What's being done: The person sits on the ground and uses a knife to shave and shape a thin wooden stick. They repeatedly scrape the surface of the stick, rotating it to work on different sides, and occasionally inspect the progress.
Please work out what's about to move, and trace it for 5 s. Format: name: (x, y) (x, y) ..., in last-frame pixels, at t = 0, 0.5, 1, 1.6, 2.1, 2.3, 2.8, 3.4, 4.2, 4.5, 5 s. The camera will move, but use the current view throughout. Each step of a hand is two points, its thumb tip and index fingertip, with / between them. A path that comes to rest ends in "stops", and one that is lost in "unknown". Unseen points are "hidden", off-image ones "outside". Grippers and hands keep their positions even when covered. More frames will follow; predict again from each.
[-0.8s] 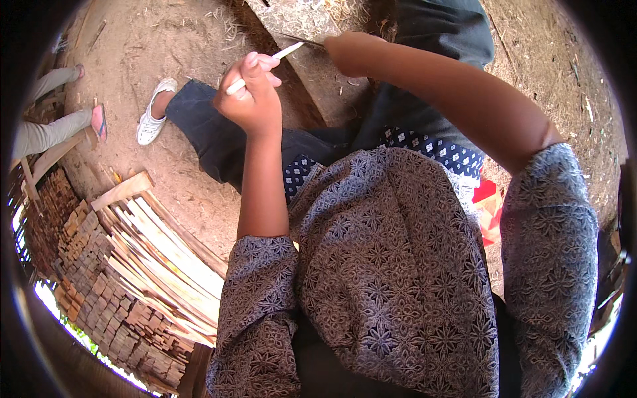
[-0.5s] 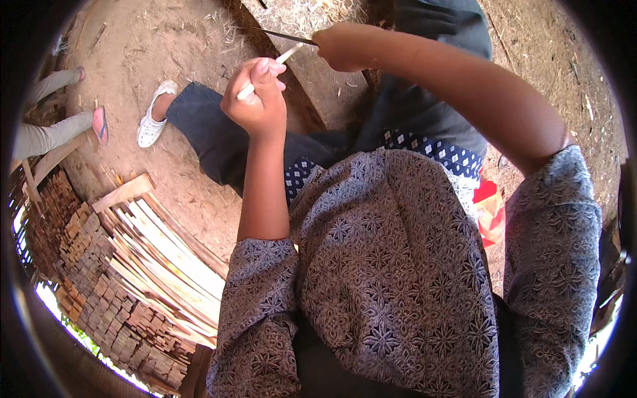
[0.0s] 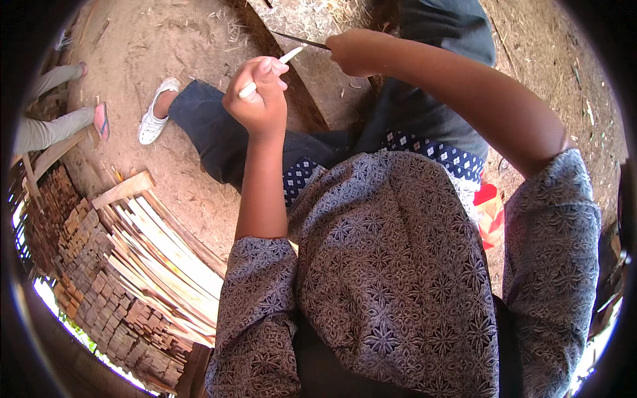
knife with wooden handle: (321, 46) (319, 46) (337, 52) (335, 47) (322, 40) (332, 46) (330, 46) (328, 43) (335, 48) (335, 45) (326, 43)
left hand: (261, 55)/(280, 65) (247, 45)/(266, 59) (251, 55)/(270, 64) (280, 54)/(290, 64) (276, 64)/(288, 73) (278, 65)/(287, 74) (276, 59)/(281, 69) (272, 57)/(280, 68) (254, 45)/(269, 54) (260, 45)/(270, 55) (261, 47)/(271, 57)
right hand: (352, 63)/(338, 56) (354, 67)/(345, 59) (365, 72)/(360, 65) (358, 62)/(355, 56) (349, 56)/(342, 50) (355, 62)/(352, 53) (358, 62)/(352, 52) (360, 60)/(359, 54) (365, 63)/(361, 55) (359, 58)/(353, 50) (366, 53)/(355, 48)

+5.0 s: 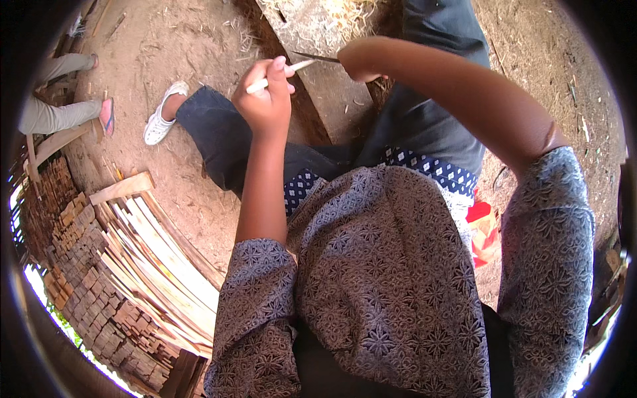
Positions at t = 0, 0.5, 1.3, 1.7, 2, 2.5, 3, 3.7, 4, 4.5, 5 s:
thin pale wooden stick: (281, 73) (258, 73) (254, 69) (251, 68) (241, 62) (244, 57) (244, 54) (233, 51) (254, 53) (273, 58) (284, 64)
knife with wooden handle: (334, 60) (339, 46) (357, 27) (351, 29) (355, 24) (363, 15) (365, 12) (354, 12) (349, 37) (342, 49) (337, 47)
left hand: (276, 58)/(284, 68) (207, 75)/(230, 81) (166, 103)/(191, 95) (163, 104)/(184, 92) (167, 93)/(181, 79) (174, 96)/(172, 68) (170, 103)/(168, 69) (170, 85)/(174, 66) (224, 63)/(227, 53) (259, 62)/(261, 50) (278, 69)/(281, 60)
right hand: (371, 71)/(361, 65) (336, 57)/(345, 59) (335, 33)/(338, 43) (326, 40)/(331, 50) (331, 38)/(323, 43) (339, 31)/(324, 28) (342, 27)/(323, 21) (335, 23)/(324, 19) (360, 49)/(347, 30) (355, 53)/(342, 43) (346, 55)/(340, 47)

